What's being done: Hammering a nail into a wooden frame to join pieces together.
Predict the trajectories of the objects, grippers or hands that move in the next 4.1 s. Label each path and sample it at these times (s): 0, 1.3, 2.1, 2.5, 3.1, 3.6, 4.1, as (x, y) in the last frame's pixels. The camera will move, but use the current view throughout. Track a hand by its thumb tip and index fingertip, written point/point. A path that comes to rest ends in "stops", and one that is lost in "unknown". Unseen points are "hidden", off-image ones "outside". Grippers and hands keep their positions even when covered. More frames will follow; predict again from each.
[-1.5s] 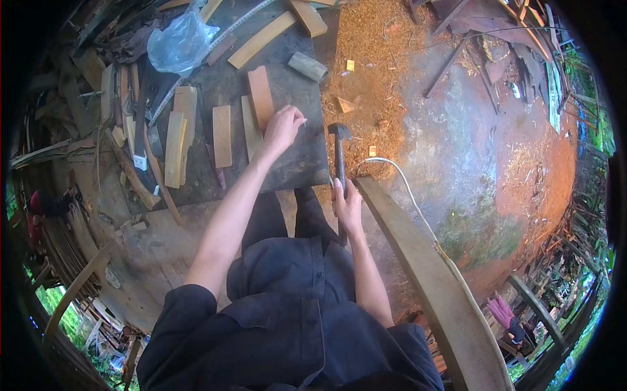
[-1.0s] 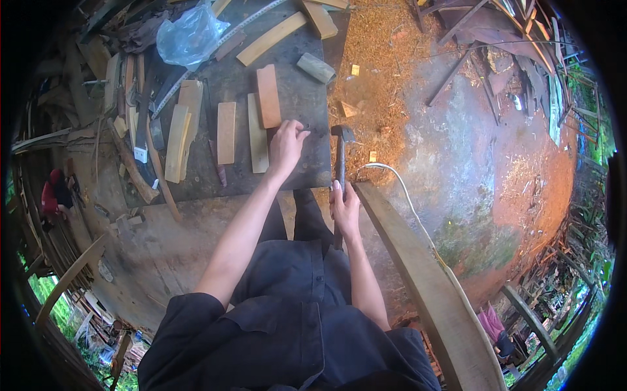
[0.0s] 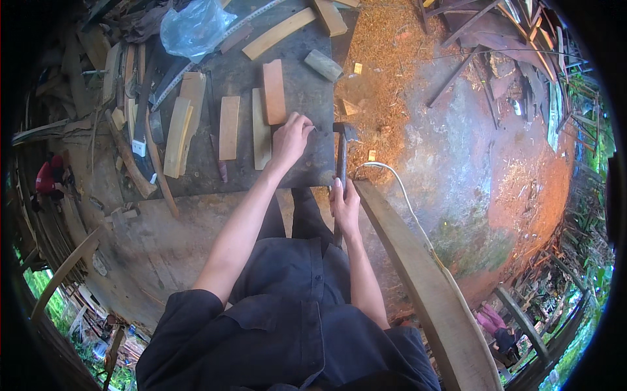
claw hammer: (341, 171) (327, 179) (328, 176) (332, 176) (335, 176) (341, 164) (353, 145)
small metal nail: (316, 130) hidden hidden (319, 140) (318, 142) (314, 146) (329, 148)
left hand: (312, 127)/(309, 125) (314, 139)/(311, 136) (314, 139)/(312, 136) (314, 139)/(311, 136) (313, 140)/(311, 138) (312, 146)/(311, 144) (326, 148)/(323, 143)
right hand: (337, 180)/(335, 190) (325, 190)/(330, 182) (326, 188)/(331, 180) (327, 190)/(333, 182) (332, 189)/(337, 180) (322, 169)/(328, 171) (333, 143)/(344, 144)

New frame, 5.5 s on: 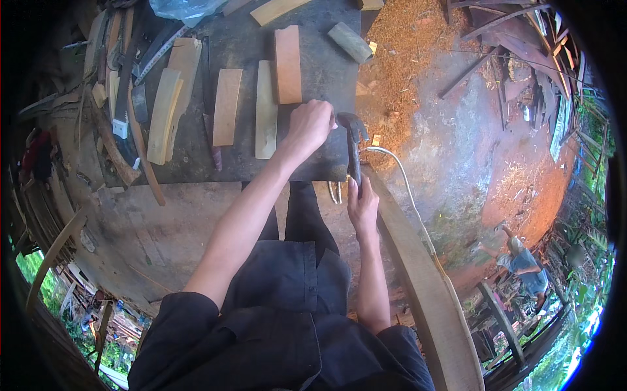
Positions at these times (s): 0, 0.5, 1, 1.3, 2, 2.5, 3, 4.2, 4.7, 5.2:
claw hammer: (355, 165) (354, 164) (358, 165) (356, 162) (356, 156) (357, 155) (361, 153) (359, 145) (372, 98) (369, 99)
small metal nail: (338, 120) (337, 117) (336, 114) (333, 112) (333, 108) (332, 108) (334, 105) (330, 105) stops
left hand: (332, 123)/(328, 122) (335, 122)/(330, 117) (332, 116)/(329, 112) (326, 114)/(327, 111) (327, 112)/(327, 109) (327, 112)/(327, 109) (327, 112)/(328, 107) (324, 104)/(322, 99) (325, 96)/(322, 96) (325, 96)/(321, 96)
right hand: (350, 180)/(354, 173) (350, 176)/(354, 171) (353, 178)/(357, 172) (351, 175)/(356, 170) (350, 172)/(358, 163) (355, 169)/(363, 159) (354, 167)/(360, 159) (353, 158)/(359, 152) (340, 103)/(366, 109) (332, 101)/(366, 108)

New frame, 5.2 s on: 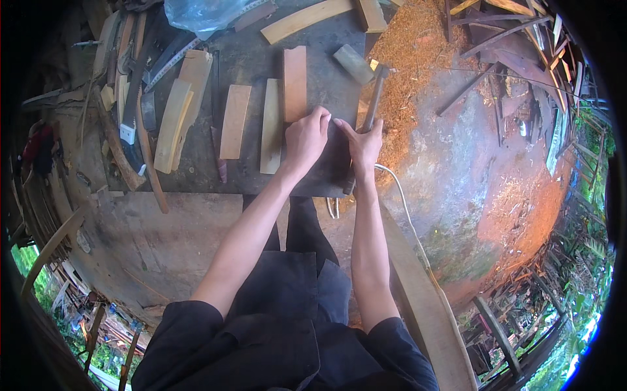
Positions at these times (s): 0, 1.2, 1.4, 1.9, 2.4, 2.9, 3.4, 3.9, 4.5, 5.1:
claw hammer: (370, 119) (357, 160) (350, 169) (356, 170) (355, 171) (359, 171) (355, 171) (360, 168) (373, 172) (380, 197)
left hand: (328, 116)/(325, 115) (328, 122)/(325, 122) (331, 123)/(328, 122) (334, 122)/(329, 119) (332, 122)/(331, 120) (332, 122)/(330, 120) (334, 128)/(333, 123) (331, 127)/(331, 125) (333, 128)/(328, 126) (252, 212)/(242, 200)
right hand: (335, 120)/(366, 128) (352, 167)/(354, 174) (344, 178)/(349, 181) (350, 177)/(356, 174) (350, 177)/(356, 176) (354, 179)/(360, 173) (350, 181)/(356, 178) (357, 179)/(362, 173) (368, 180)/(370, 180) (378, 197)/(374, 202)

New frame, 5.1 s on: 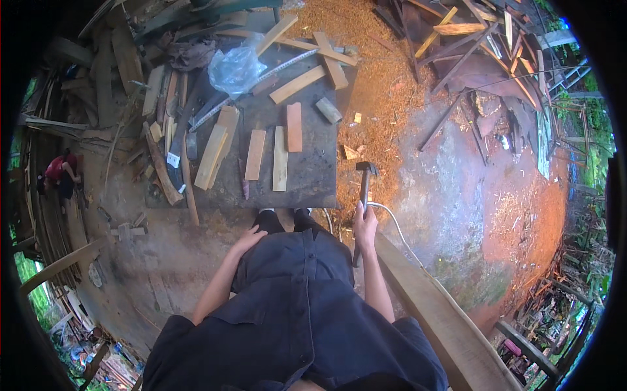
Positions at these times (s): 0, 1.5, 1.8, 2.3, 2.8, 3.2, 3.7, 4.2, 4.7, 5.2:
claw hammer: (362, 203) (330, 212) (323, 218) (320, 226) (316, 213) (322, 223) (332, 240) (330, 238) (325, 202) (321, 162)
clear blue plastic bag: (236, 69) (236, 69) (236, 69) (236, 69) (236, 69) (243, 71) (245, 76) (234, 78) (226, 79) (221, 80)
left hand: (267, 230)/(258, 225) (318, 152)/(323, 147) (321, 155)/(321, 151) (253, 116)/(251, 117) (209, 104)/(208, 107) (244, 72)/(245, 70) (240, 83)/(241, 84) (232, 86)/(233, 85) (226, 83)/(226, 82) (210, 151)/(215, 144)
right hand: (361, 202)/(359, 209) (331, 211)/(322, 222) (321, 218)/(312, 222) (323, 219)/(315, 227) (318, 206)/(312, 216) (324, 219)/(317, 228) (334, 232)/(325, 243) (330, 233)/(322, 238) (318, 201)/(321, 207) (313, 165)/(321, 167)

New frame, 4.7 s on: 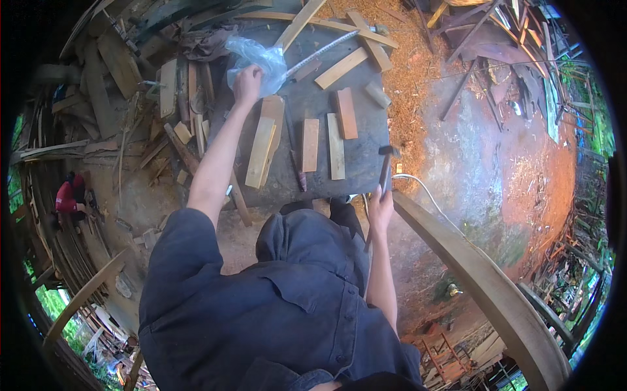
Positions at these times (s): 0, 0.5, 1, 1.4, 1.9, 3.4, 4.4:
claw hammer: (382, 186) (370, 146) stops
short tan wood piece: (310, 145) (310, 145) (309, 142) (318, 146) (337, 151) (322, 146) (325, 148)
long pale wood strip: (336, 146) (336, 146) (333, 145) (344, 149) (360, 160) (344, 160) (347, 157)
left hand: (260, 71)/(258, 70) (254, 146)/(257, 138) (320, 151)/(300, 145) (322, 152)/(309, 147) (325, 153)/(317, 145) (326, 151)/(330, 135) (330, 150)/(333, 135)
right hand: (377, 186)/(377, 190) (363, 150)/(371, 151) (326, 153)/(345, 149) (340, 164)/(352, 160) (351, 171)/(359, 176) (339, 173)/(354, 157) (335, 156)/(348, 139)

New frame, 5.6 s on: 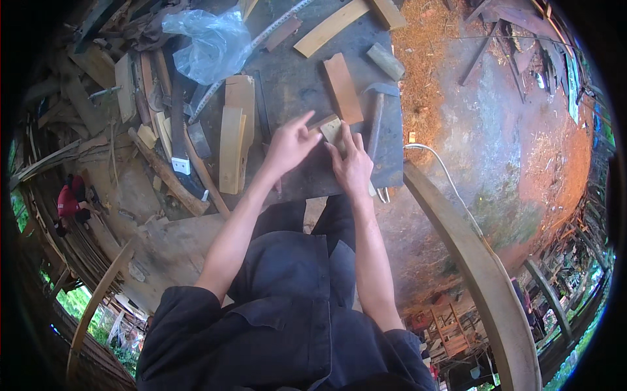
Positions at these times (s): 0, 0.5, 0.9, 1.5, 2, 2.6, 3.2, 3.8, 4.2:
claw hammer: (375, 129) (375, 129) (375, 129) (375, 129) (375, 129) (375, 129) (378, 123) (398, 143) (377, 161)
short tan wood piece: (312, 132) (311, 138) hidden hidden hidden (302, 140) (303, 138) (301, 143) (305, 143)
long pale wood strip: (344, 152) (350, 156) (354, 155) (356, 157) (357, 157) (355, 156) (356, 161) stops
left hand: (315, 136)/(316, 115) (324, 125)/(322, 114) (327, 121)/(327, 118) (326, 127)/(326, 123) (326, 126)/(327, 123) (327, 129)/(327, 126) (332, 127)/(330, 127) (331, 127)/(331, 123) (332, 124)/(330, 121)
right hand: (329, 145)/(347, 121) (329, 145)/(345, 122) (329, 146)/(345, 122) (327, 145)/(343, 120) (329, 146)/(343, 120) (328, 147)/(342, 121) (372, 127)/(386, 119) (382, 131)/(395, 127) (347, 154)/(374, 142)

